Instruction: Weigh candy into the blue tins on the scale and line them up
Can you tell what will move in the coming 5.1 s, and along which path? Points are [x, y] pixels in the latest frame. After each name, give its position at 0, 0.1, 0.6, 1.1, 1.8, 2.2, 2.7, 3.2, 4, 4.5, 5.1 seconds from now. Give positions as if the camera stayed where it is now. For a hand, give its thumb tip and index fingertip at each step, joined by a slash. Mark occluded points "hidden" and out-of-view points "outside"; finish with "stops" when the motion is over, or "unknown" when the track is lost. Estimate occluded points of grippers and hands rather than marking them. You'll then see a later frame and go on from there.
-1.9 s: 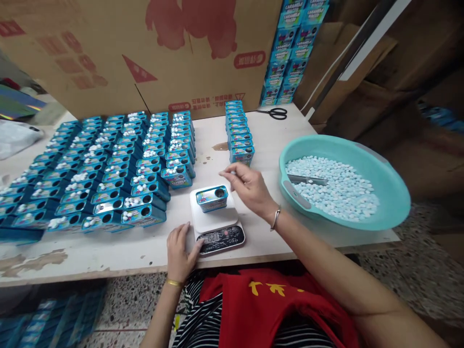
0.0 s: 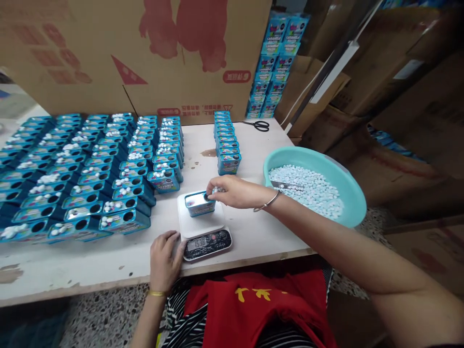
blue candy tin: [199, 203] [199, 203] [199, 203] [199, 203] [199, 203] [221, 208] [210, 207] [207, 204] stops
handful of white candies: [216, 189] [213, 191] [241, 194] [245, 217] [237, 219] [233, 220] [238, 218] [246, 212] hidden hidden [237, 203]
left hand: [184, 242]/[181, 235] [184, 242]/[181, 235] [183, 244]/[182, 237] [181, 244]/[182, 237] [196, 224]/[180, 201] [206, 218]/[212, 205] [200, 216]/[202, 203] [202, 214]/[199, 202] [165, 236]/[165, 232] [167, 231]/[167, 226] [176, 218]/[175, 210]
right hand: [211, 196]/[208, 198] [210, 198]/[206, 198] [235, 188]/[234, 190] [240, 212]/[239, 212] [233, 208]/[230, 213] [235, 203]/[231, 210] [238, 200]/[232, 207] [242, 204]/[242, 207] [229, 209]/[227, 214] [227, 209]/[225, 213] [227, 200]/[222, 202]

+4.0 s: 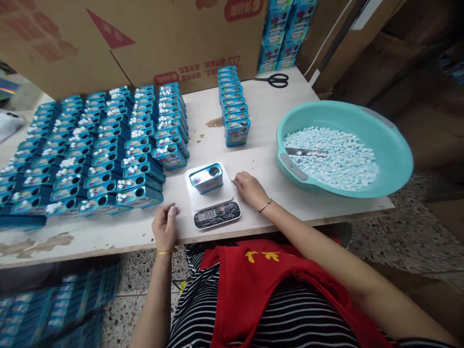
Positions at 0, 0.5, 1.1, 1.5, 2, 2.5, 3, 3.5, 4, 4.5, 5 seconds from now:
blue candy tin: [207, 179] [207, 179] [207, 179] [207, 179] [232, 137] stops
blue candy tin: [169, 157] [169, 157] [169, 157] [169, 157] [169, 157] [166, 154] [207, 180] stops
handful of white candies: hidden hidden [240, 174] hidden hidden hidden [256, 202] [257, 206] [221, 163] [236, 168] hidden
left hand: [173, 209]/[174, 206] [174, 205]/[174, 201] [179, 193]/[178, 185] [204, 189]/[194, 166] [229, 140]/[228, 126] [174, 156]/[173, 155] [216, 181]/[212, 175] [177, 209]/[174, 204] [178, 207]/[177, 203] [177, 203]/[176, 199] [198, 213]/[197, 208]
right hand: [235, 181]/[233, 186] [233, 182]/[230, 185] [228, 172]/[224, 174] [237, 172]/[233, 174] [248, 184]/[245, 190] [249, 188]/[246, 192] [256, 199]/[256, 195] [257, 200]/[257, 198] [210, 167]/[209, 169] [229, 166]/[228, 164] [256, 195]/[255, 195]

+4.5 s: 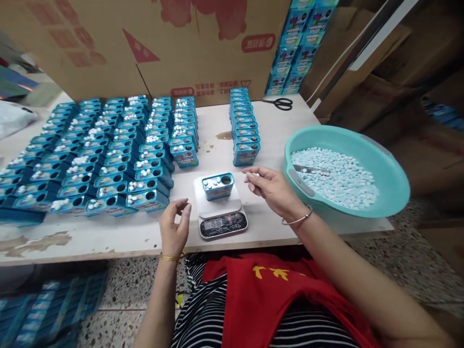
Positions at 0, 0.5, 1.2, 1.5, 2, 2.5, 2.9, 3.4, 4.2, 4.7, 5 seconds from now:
blue candy tin: [218, 187] [218, 187] [218, 187] [218, 187] [218, 187] [218, 187] [250, 155] stops
blue candy tin: [184, 156] [184, 156] [184, 156] [184, 156] [184, 156] [184, 156] [184, 156] [184, 149] [218, 184] stops
handful of white candies: [252, 177] hidden hidden hidden hidden hidden hidden hidden hidden [270, 202] [248, 169]
left hand: [190, 207]/[189, 202] [209, 218]/[208, 213] [229, 199]/[230, 194] [221, 189]/[216, 172] [231, 192]/[230, 170] [232, 187]/[227, 170] [257, 161]/[258, 147] [197, 151]/[194, 143] [227, 182]/[222, 174] [186, 217]/[181, 213] [185, 218]/[182, 213]
right hand: [247, 175]/[243, 173] [267, 206]/[264, 205] [269, 205]/[264, 205] [269, 204]/[264, 204] [271, 203]/[265, 203] [273, 202]/[265, 202] [273, 198]/[262, 199] [271, 201]/[260, 201] [273, 206]/[266, 203] [263, 200]/[262, 202] [237, 173]/[235, 175]

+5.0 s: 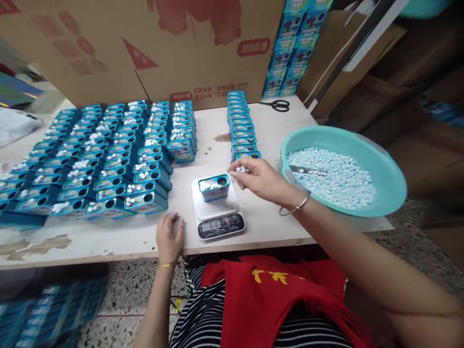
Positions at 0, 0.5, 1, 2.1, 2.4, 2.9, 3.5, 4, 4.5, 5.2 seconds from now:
blue candy tin: [215, 188] [215, 188] [235, 181] [263, 158] [211, 180] [214, 183] [214, 183] [214, 183] [214, 183] [250, 166]
handful of white candies: [242, 170] [241, 186] [242, 186] [313, 171] [272, 200] [267, 222] [267, 226] [258, 221] [271, 225] [274, 226]
left hand: [182, 220]/[179, 216] [211, 205]/[190, 180] [227, 184]/[231, 173] [268, 168]/[255, 155] [218, 185]/[207, 174] [269, 236]/[273, 228] [263, 222]/[265, 222] [219, 175]/[220, 166] [233, 193]/[227, 170] [250, 171]/[249, 155]
right hand: [231, 174]/[230, 177] [236, 173]/[236, 179] [249, 171]/[245, 173] [313, 159]/[315, 158] [271, 187]/[269, 184] [264, 211]/[258, 206] [261, 213]/[257, 209] [256, 212]/[253, 209] [267, 216]/[263, 213] [271, 213]/[265, 217]

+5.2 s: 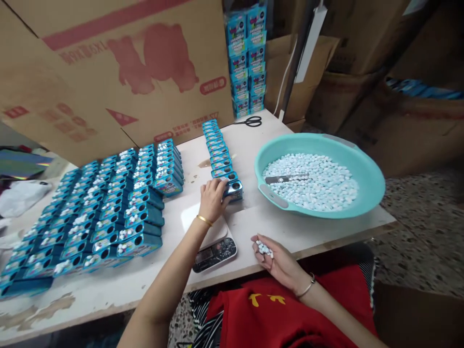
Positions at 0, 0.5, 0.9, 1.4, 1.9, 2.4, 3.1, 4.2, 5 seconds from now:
blue candy tin: [167, 185] [170, 186] [202, 219] [197, 223] [197, 223] [197, 223] [197, 223] [229, 206] [235, 202]
handful of white candies: [264, 249] [264, 250] [262, 252] [268, 264] [264, 262] [240, 238] [269, 247] [261, 248] [258, 248]
left hand: [231, 196]/[227, 181] [174, 187]/[172, 186] [201, 217]/[198, 216] [262, 267]/[265, 262] [255, 262]/[258, 262] [205, 218]/[208, 219] [170, 219]/[171, 214] [228, 212]/[225, 198] [173, 181]/[173, 181]
right hand: [258, 236]/[254, 240] [256, 238]/[252, 241] [255, 243]/[250, 242] [257, 244]/[250, 242] [253, 246]/[249, 239] [236, 228]/[230, 225] [264, 236]/[257, 235] [254, 237]/[248, 238] [251, 236]/[244, 238]

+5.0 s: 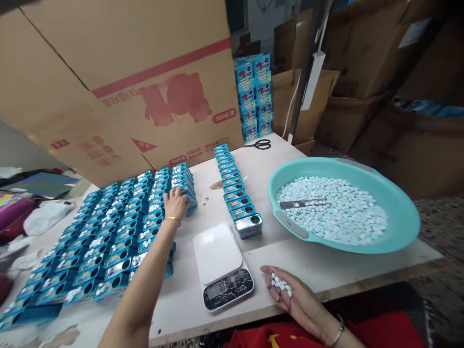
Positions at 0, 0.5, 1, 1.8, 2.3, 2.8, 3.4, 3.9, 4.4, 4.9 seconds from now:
blue candy tin: [184, 197] [219, 244] [216, 247] [216, 247] [216, 247] [216, 247] [216, 247] [216, 247] [220, 243] [255, 236]
handful of white candies: [281, 284] [286, 293] [294, 311] [266, 289] [245, 283] [232, 280] [302, 279] [300, 280] stops
left hand: [188, 203]/[188, 203] [221, 246]/[219, 244] [287, 310]/[290, 301] [234, 274]/[234, 262] [207, 254]/[207, 250] [211, 259]/[211, 258] [187, 246]/[188, 238] [217, 262]/[214, 240] [223, 252]/[221, 232] [245, 229]/[241, 211]
right hand: [271, 269]/[263, 270] [275, 279]/[268, 276] [276, 280]/[268, 280] [260, 274]/[254, 270] [239, 268]/[231, 269] [227, 261]/[218, 265] [295, 267]/[287, 259] [293, 270]/[285, 261] [291, 266]/[284, 261] [286, 269]/[281, 262]

